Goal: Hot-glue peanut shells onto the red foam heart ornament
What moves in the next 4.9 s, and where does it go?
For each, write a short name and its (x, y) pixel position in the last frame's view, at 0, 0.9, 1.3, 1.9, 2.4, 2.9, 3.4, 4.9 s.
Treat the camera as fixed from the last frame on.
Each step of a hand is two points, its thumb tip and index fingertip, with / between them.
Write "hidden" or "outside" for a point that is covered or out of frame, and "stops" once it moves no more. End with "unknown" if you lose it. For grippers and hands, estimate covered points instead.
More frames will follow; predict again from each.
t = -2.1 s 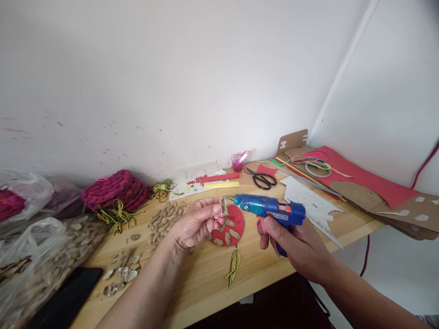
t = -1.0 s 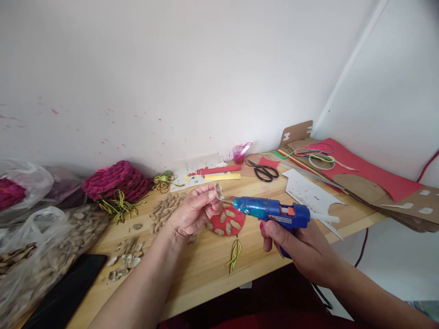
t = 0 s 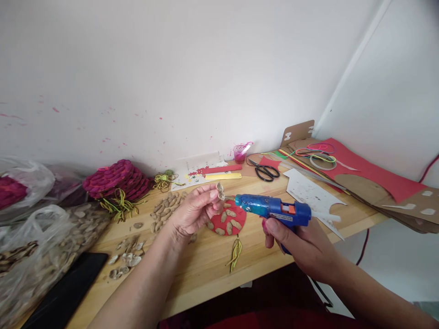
blue hot glue gun: (276, 210) (272, 205) (270, 184) (266, 187) (267, 192) stops
peanut shell half: (220, 192) (219, 190) (235, 192) (240, 193) stops
left hand: (221, 192)/(219, 198) (220, 191)/(216, 198) (232, 197)/(232, 193) (235, 195)/(236, 197) (235, 197)/(236, 198) (233, 197)/(234, 200) (234, 197)/(235, 200) (232, 195)/(237, 197)
right hand: (266, 219)/(270, 241) (262, 209)/(262, 225) (261, 184)/(259, 193) (256, 191)/(253, 195) (257, 201)/(251, 200) stops

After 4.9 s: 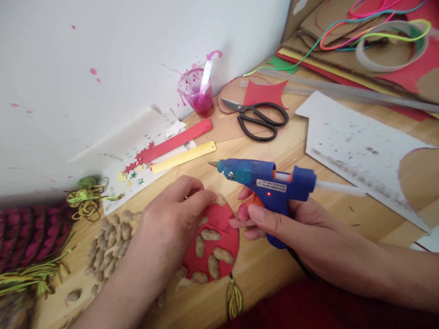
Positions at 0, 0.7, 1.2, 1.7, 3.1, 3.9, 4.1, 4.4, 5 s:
blue hot glue gun: (270, 182) (268, 181) (267, 181) (266, 181) (265, 182) (266, 186) (262, 190) (276, 185) (282, 202)
red foam ornament with yellow tassel: (211, 242) (211, 242) (211, 242) (211, 242) (211, 242) (211, 242) (217, 240) (222, 242) (229, 246)
peanut shell half: (219, 198) (219, 198) (211, 194) stops
right hand: (251, 214)/(242, 212) (249, 213)/(240, 215) (246, 210)/(238, 201) (244, 208)/(240, 201) (244, 209)/(234, 199) (234, 214)/(239, 195) (236, 219)/(243, 202) (245, 211)/(249, 195) (242, 228)/(251, 209)

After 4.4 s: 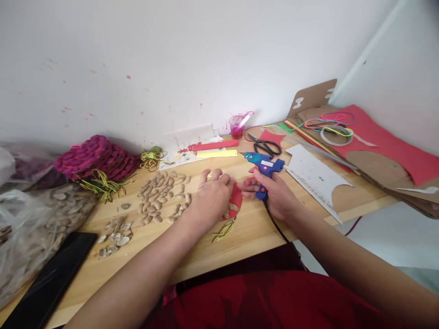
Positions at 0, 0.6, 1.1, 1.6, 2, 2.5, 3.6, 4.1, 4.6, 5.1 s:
blue hot glue gun: (265, 164) (266, 169) (276, 182) (277, 182) (266, 171) (266, 172) (259, 173) (255, 171) (251, 172) (260, 177)
red foam ornament with yellow tassel: (228, 199) (232, 204) (229, 204) (229, 203) (230, 204) (226, 205) (218, 206) stops
left hand: (227, 193)/(233, 187) (225, 198)/(229, 187) (225, 196)/(227, 188) (223, 196)/(227, 188) (223, 195)/(226, 190) (215, 191)/(221, 182) (182, 253)/(180, 257) unknown
right hand: (250, 170)/(253, 171) (248, 175)/(252, 176) (261, 187)/(258, 185) (265, 185)/(261, 186) (253, 174)/(253, 176) (253, 173)/(255, 175) (246, 178)/(247, 179) (239, 173)/(243, 174) (236, 174)/(240, 174) (247, 180)/(249, 179)

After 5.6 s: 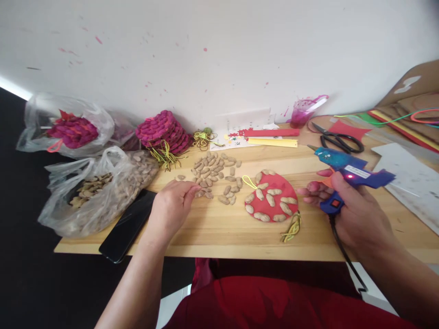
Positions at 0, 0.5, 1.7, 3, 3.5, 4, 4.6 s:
blue hot glue gun: (351, 171) (349, 170) (350, 169) (346, 170) (346, 171) (346, 171) (342, 169)
left hand: (198, 188)/(199, 192) (202, 178)/(207, 179) (216, 184)/(215, 186) (215, 184)/(216, 183) (217, 185)/(217, 186) (202, 175)/(203, 174) (196, 181)/(197, 182)
right hand: (329, 171)/(322, 174) (326, 173)/(322, 175) (331, 171)/(320, 174) (325, 171)/(319, 174) (325, 172)/(319, 174) (321, 173)/(316, 174) (320, 172)/(317, 175)

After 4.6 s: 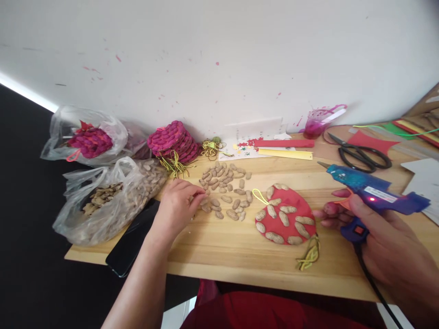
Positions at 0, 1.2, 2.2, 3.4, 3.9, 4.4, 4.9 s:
blue hot glue gun: (370, 193) (373, 193) (371, 240) (380, 291) (377, 283) stops
peanut shell half: hidden hidden (242, 213) (271, 246) (271, 243) (271, 241) (265, 236)
left hand: (204, 193)/(205, 195) (225, 199)/(226, 200) (242, 219)/(237, 215) (274, 252)/(267, 244) (276, 250)/(268, 240) (275, 249)/(266, 240) (270, 244)/(261, 238)
right hand: (344, 196)/(339, 195) (349, 195)/(338, 198) (358, 252)/(327, 262) (367, 316)/(342, 321) (364, 308)/(341, 314) (363, 306)/(343, 317) (358, 309)/(339, 316)

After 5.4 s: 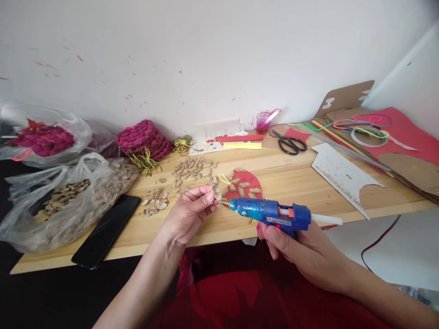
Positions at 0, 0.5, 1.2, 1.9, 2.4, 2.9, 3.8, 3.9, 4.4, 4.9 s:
blue hot glue gun: (273, 215) (272, 215) (274, 214) (275, 213) (273, 206) (290, 164) (286, 166) (286, 168) (286, 176) (286, 171)
peanut shell half: (217, 193) (217, 193) (216, 193) (218, 193) (219, 188) (244, 168) (251, 170) stops
left hand: (216, 195)/(211, 196) (217, 195)/(212, 197) (216, 196)/(212, 195) (217, 195)/(215, 194) (220, 191)/(216, 192) (240, 168)/(243, 168) (243, 177)/(253, 171) stops
right hand: (264, 228)/(273, 251) (263, 227)/(273, 252) (265, 226)/(273, 248) (265, 224)/(275, 247) (263, 216)/(273, 239) (281, 166)/(275, 174) (277, 173)/(267, 165) (276, 177)/(268, 166) (275, 187)/(268, 172) (275, 181)/(270, 168)

